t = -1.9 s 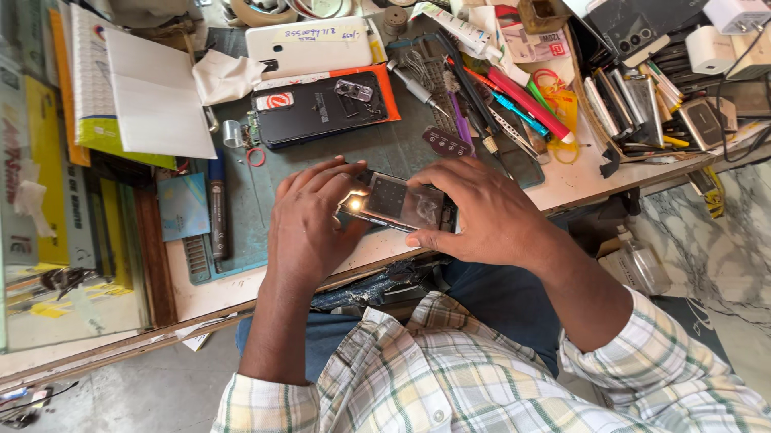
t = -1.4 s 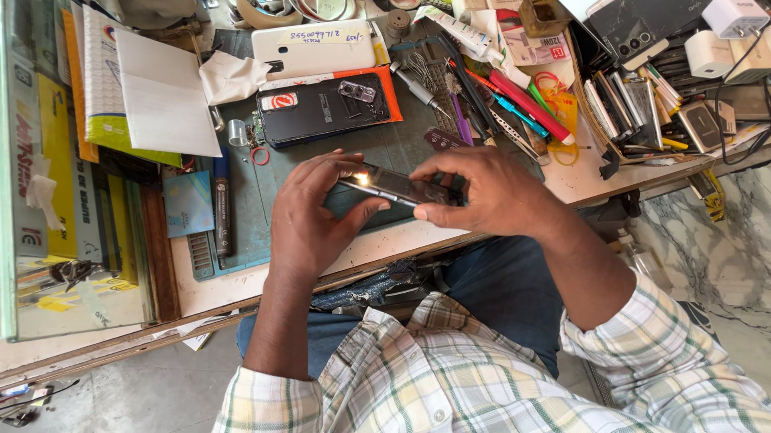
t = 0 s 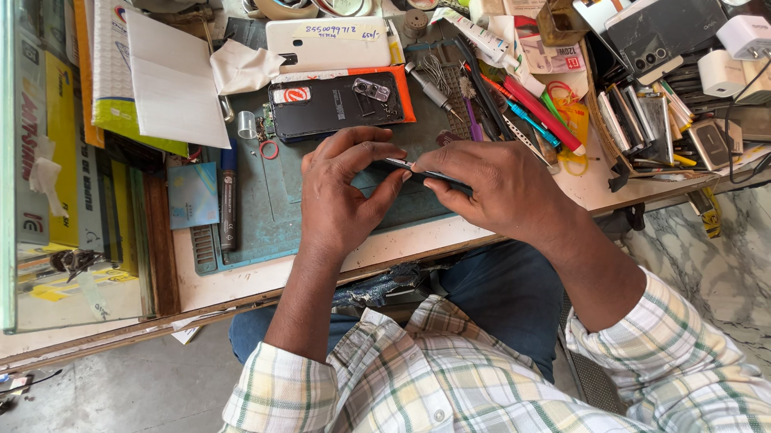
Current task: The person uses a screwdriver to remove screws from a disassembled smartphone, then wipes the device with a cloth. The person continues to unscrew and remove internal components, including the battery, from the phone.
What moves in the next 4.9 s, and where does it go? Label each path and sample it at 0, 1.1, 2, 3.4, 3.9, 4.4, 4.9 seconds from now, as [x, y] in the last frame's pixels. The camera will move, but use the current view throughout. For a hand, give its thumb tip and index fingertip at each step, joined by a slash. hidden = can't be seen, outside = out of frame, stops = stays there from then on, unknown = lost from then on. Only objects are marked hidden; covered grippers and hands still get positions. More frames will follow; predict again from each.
smartphone with exposed internals: [418, 172] [380, 134] [412, 144] [386, 162] [406, 173] stops
black phone midframe with shiny sheet: [418, 172] hidden hidden [392, 162] [417, 172] stops
black motherboard cover plate: hidden hidden hidden [355, 128] [365, 164] stops
left hand: [405, 177]/[398, 156] [425, 174]/[353, 95] [427, 192]/[382, 90] [394, 183]/[363, 97] [366, 211]/[342, 150] [358, 211]/[336, 166] [356, 206]/[346, 184]
right hand: [430, 186]/[419, 162] [468, 162]/[449, 109] [459, 154]/[442, 120] [421, 234]/[410, 161] [457, 208]/[431, 153] [452, 201]/[418, 154] [449, 205]/[415, 150]

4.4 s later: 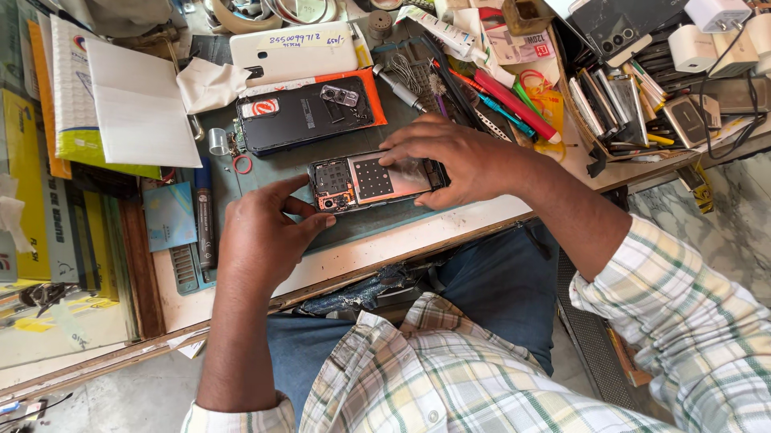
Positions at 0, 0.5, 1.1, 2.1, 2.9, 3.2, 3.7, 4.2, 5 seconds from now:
black phone midframe with shiny sheet: [383, 177] [381, 177] [381, 177] [389, 176] [375, 158] [363, 146] [373, 156] [380, 173] [383, 173]
left hand: [329, 223]/[305, 179] [326, 219]/[315, 197] [334, 227]/[303, 182] [379, 219]/[359, 144] [369, 202]/[330, 120] [355, 186]/[282, 113] [340, 180]/[291, 130] [355, 233]/[318, 150] [381, 215]/[324, 132]
right hand: [425, 205]/[385, 161] [422, 210]/[382, 157] [424, 210]/[385, 158] [446, 202]/[414, 137] [435, 191]/[408, 130] [425, 169]/[408, 117] [435, 182]/[426, 133] [441, 197]/[428, 150] [440, 200]/[426, 151]

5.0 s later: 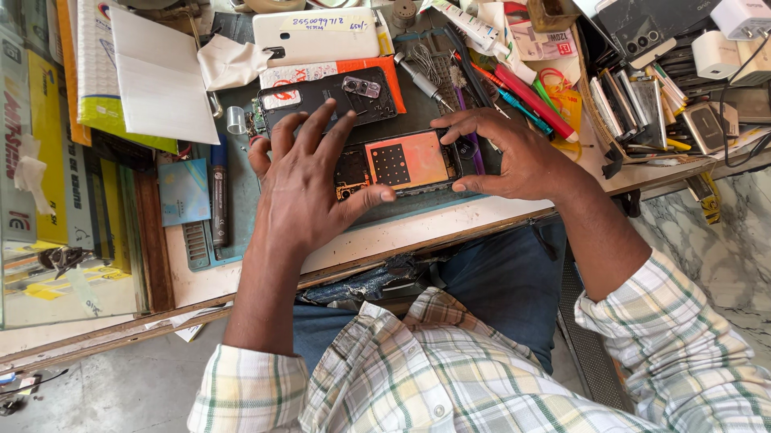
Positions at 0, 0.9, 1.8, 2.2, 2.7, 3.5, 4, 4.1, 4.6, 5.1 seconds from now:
smartphone with exposed internals: [395, 167] [366, 174] [352, 182] [352, 181] [354, 180] [381, 175] [389, 176] stops
black phone midframe with shiny sheet: [401, 161] [380, 169] [372, 182] [375, 183] [375, 181] [392, 170] [398, 136] [383, 96] [355, 40] [327, 83]
left hand: [399, 203]/[346, 115] [374, 225]/[324, 129] [361, 217]/[329, 141] [365, 216]/[330, 140] [365, 215]/[328, 140] [364, 216]/[330, 145] [369, 211]/[292, 111] [352, 189]/[277, 104] [328, 179]/[312, 138] [312, 174]/[314, 150]
right hand: [456, 192]/[446, 141] [388, 190]/[386, 164] [356, 175]/[364, 166] [363, 175]/[372, 171] [366, 176]/[373, 177] [395, 188]/[390, 147] [437, 177]/[417, 117] [447, 127]/[420, 98] [395, 92]/[378, 39] [366, 111]/[342, 54]

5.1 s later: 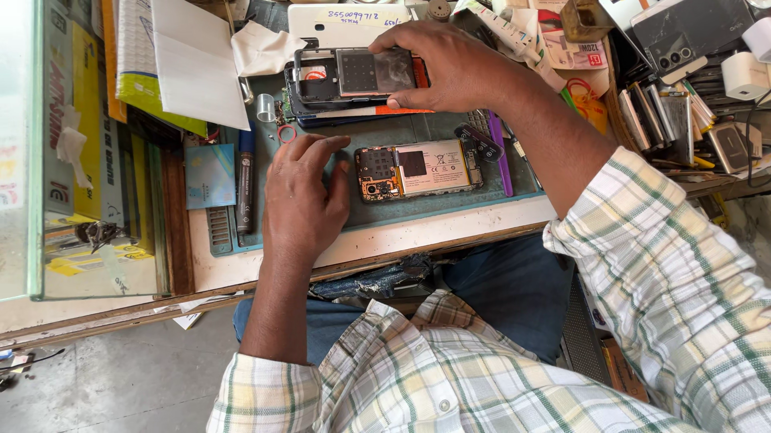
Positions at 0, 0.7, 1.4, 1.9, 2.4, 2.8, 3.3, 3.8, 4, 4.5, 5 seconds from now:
smartphone with exposed internals: [418, 170] [417, 168] [421, 176] [406, 180] [404, 179] [405, 181] [405, 183] [419, 181] [418, 181] [419, 181] [422, 177]
left hand: [341, 163]/[344, 139] [363, 171]/[354, 138] [375, 187]/[365, 149] [386, 229]/[365, 150] [384, 223]/[365, 151] [387, 226]/[367, 151] [369, 231]/[366, 155] [367, 229]/[367, 156] [367, 229]/[366, 156] [366, 227]/[366, 155] [369, 221]/[367, 152]
right hand: [395, 106]/[378, 46] [455, 197]/[442, 131] [450, 211]/[443, 152] [412, 178]/[419, 159] [406, 167]/[414, 167] [409, 166]/[416, 166] [415, 160]/[413, 156] [622, 113]/[537, 91] [544, 141]/[499, 91] [636, 95]/[589, 94] [521, 158]/[524, 131]

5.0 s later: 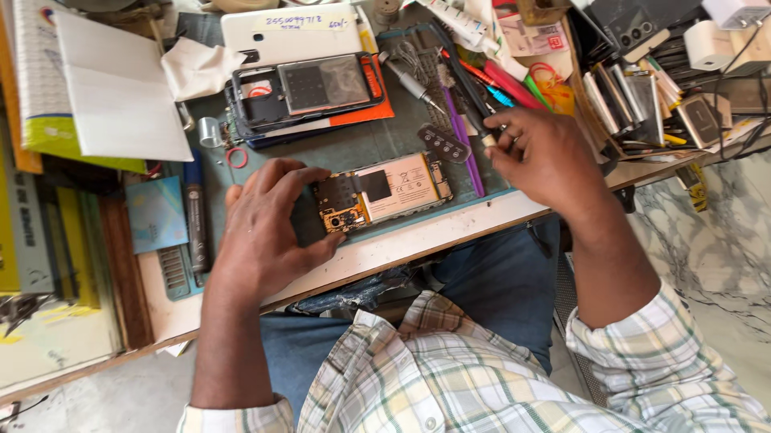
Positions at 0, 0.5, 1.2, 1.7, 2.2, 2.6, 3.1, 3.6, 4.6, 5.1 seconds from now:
smartphone with exposed internals: [383, 192] [382, 187] [381, 187] [375, 192] [364, 202] stops
black motherboard cover plate: [339, 192] [339, 187] [337, 189] [334, 191] [321, 194] [322, 196] [323, 203] [323, 196] stops
grey precision screwdriver: [410, 83] [410, 83] [403, 77] [399, 101] [349, 186] [346, 195] [340, 195] [342, 188] [345, 191] [344, 202]
right hand: [488, 154]/[488, 126] [527, 102]/[529, 84] [409, 91]/[413, 67] [401, 138]/[423, 54] [353, 210]/[336, 149] [344, 219]/[330, 166] [355, 201]/[321, 167] [350, 199]/[322, 162] [358, 195]/[326, 167] [371, 193]/[322, 165]

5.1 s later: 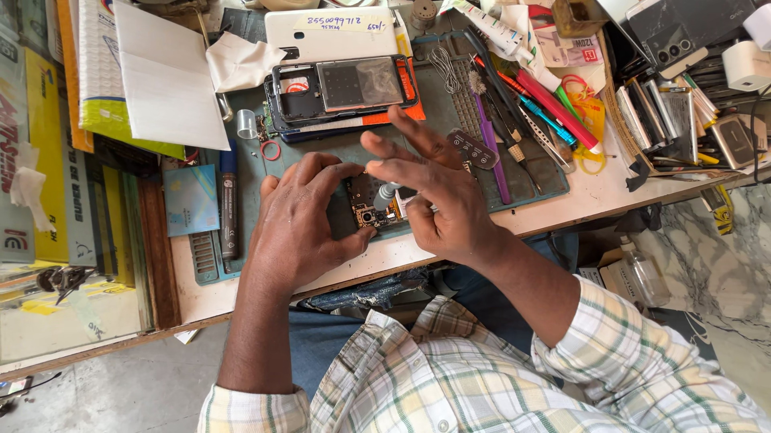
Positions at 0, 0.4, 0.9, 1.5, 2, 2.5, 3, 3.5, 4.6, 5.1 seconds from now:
smartphone with exposed internals: [395, 197] [396, 198] [407, 192] stops
black motherboard cover plate: [363, 189] [361, 192] [371, 189] [361, 179] [339, 87] [338, 78] stops
grey precision screwdriver: [384, 196] [389, 178] [438, 153] [451, 160] [448, 166] [461, 165] [531, 143] [518, 188] [531, 182] [520, 148]
left hand: [365, 244]/[357, 171] [366, 243]/[355, 168] [368, 241]/[359, 166] [341, 193]/[341, 161] [315, 90]/[307, 58] [320, 82]/[307, 49] [365, 193]/[343, 161] [381, 237]/[349, 163] [379, 243]/[345, 170] [374, 236]/[345, 170]
right hand: [408, 190]/[370, 159] [387, 199]/[384, 128] [437, 170]/[464, 93] [450, 173]/[478, 101] [444, 180]/[467, 113] [463, 176]/[486, 113] [529, 154]/[519, 118] [490, 179]/[503, 172] [503, 167]/[516, 177] [486, 145]/[489, 131]

